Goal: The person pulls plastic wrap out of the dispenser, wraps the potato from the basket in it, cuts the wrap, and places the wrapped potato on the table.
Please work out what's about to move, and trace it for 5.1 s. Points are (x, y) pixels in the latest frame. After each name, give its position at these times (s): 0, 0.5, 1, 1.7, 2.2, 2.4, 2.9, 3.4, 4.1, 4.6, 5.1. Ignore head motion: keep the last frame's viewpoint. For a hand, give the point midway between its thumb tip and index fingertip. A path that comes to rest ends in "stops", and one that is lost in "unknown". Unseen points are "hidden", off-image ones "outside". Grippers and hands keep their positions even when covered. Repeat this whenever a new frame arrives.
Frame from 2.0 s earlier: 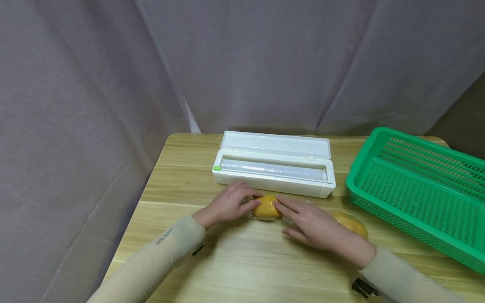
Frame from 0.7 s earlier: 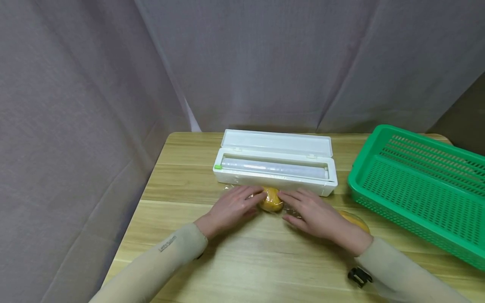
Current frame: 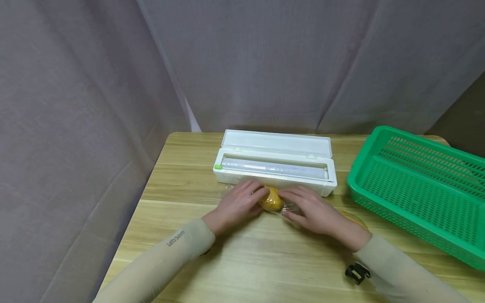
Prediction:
yellow potato: (271, 199) (271, 201) (270, 198) (270, 194) (271, 191) (272, 190) (272, 188) (271, 187) (275, 182) (276, 179) (273, 177)
clear plastic wrap sheet: (261, 193) (258, 199) (254, 196) (256, 193) (256, 189) (258, 187) (261, 184) (259, 182) (270, 179) (270, 178) (267, 176)
left hand: (273, 199) (275, 201) (275, 197) (276, 193) (276, 191) (277, 189) (278, 185) (276, 181) (272, 182) (272, 170) (271, 175)
right hand: (287, 202) (286, 201) (286, 198) (287, 193) (292, 190) (293, 186) (286, 188) (283, 186) (283, 181) (283, 179) (284, 177)

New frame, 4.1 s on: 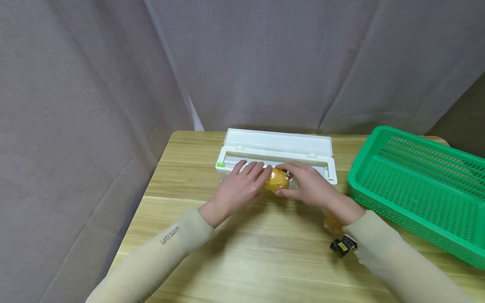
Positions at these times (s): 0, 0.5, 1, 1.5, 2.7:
yellow potato: (276, 179) (277, 177) (274, 174) (272, 172) (275, 155)
clear plastic wrap sheet: (271, 177) (271, 175) (268, 174) (266, 172) (268, 155)
left hand: (273, 179) (273, 168) (272, 173) (272, 172) (271, 154)
right hand: (284, 179) (284, 177) (285, 174) (284, 172) (288, 155)

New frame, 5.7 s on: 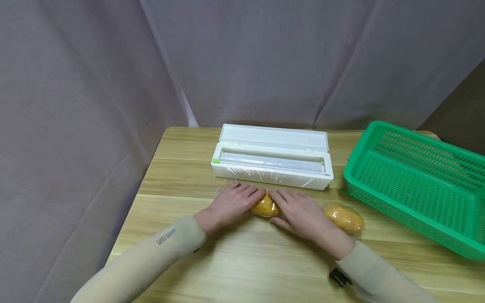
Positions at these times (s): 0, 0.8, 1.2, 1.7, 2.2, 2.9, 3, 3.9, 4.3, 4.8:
clear plastic wrap sheet: (260, 185) (251, 196) (245, 198) (243, 198) (243, 197) (242, 197) (242, 197) (237, 199) stops
left hand: (267, 198) (259, 204) (249, 195) (243, 194) (241, 193) (241, 191) (240, 191) (225, 163) (228, 160) (229, 161)
right hand: (277, 205) (277, 205) (275, 205) (276, 203) (275, 202) (276, 199) (277, 198) (268, 180) (245, 169) (230, 163)

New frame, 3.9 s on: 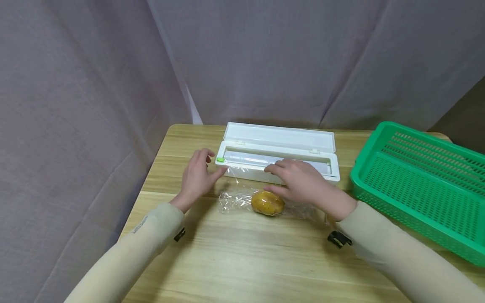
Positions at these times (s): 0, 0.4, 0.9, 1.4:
right hand: (272, 180) (250, 169) (234, 162) (230, 159)

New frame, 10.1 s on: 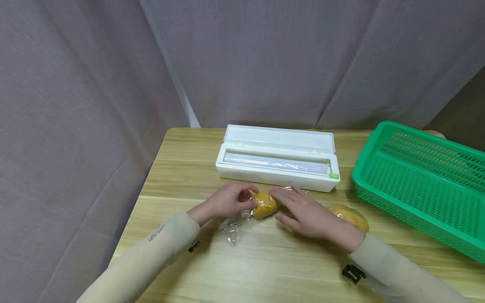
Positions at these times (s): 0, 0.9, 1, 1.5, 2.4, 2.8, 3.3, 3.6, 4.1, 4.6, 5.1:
yellow potato: (264, 205) (267, 215) (268, 216) (268, 216) (270, 220) stops
clear plastic wrap sheet: (241, 222) (261, 245) (261, 246) (259, 246) (259, 249) (260, 249) (259, 249) (256, 249) (252, 248) (250, 247) (245, 235)
left hand: (267, 199) (270, 215) (272, 211) (275, 217) (273, 223) (275, 222) (269, 221) (265, 219) (265, 221) (263, 221) (264, 215)
right hand: (280, 202) (298, 203) (300, 206) (299, 202) (285, 189) (282, 189) (276, 204) (274, 216) (275, 225) (274, 227) (279, 218)

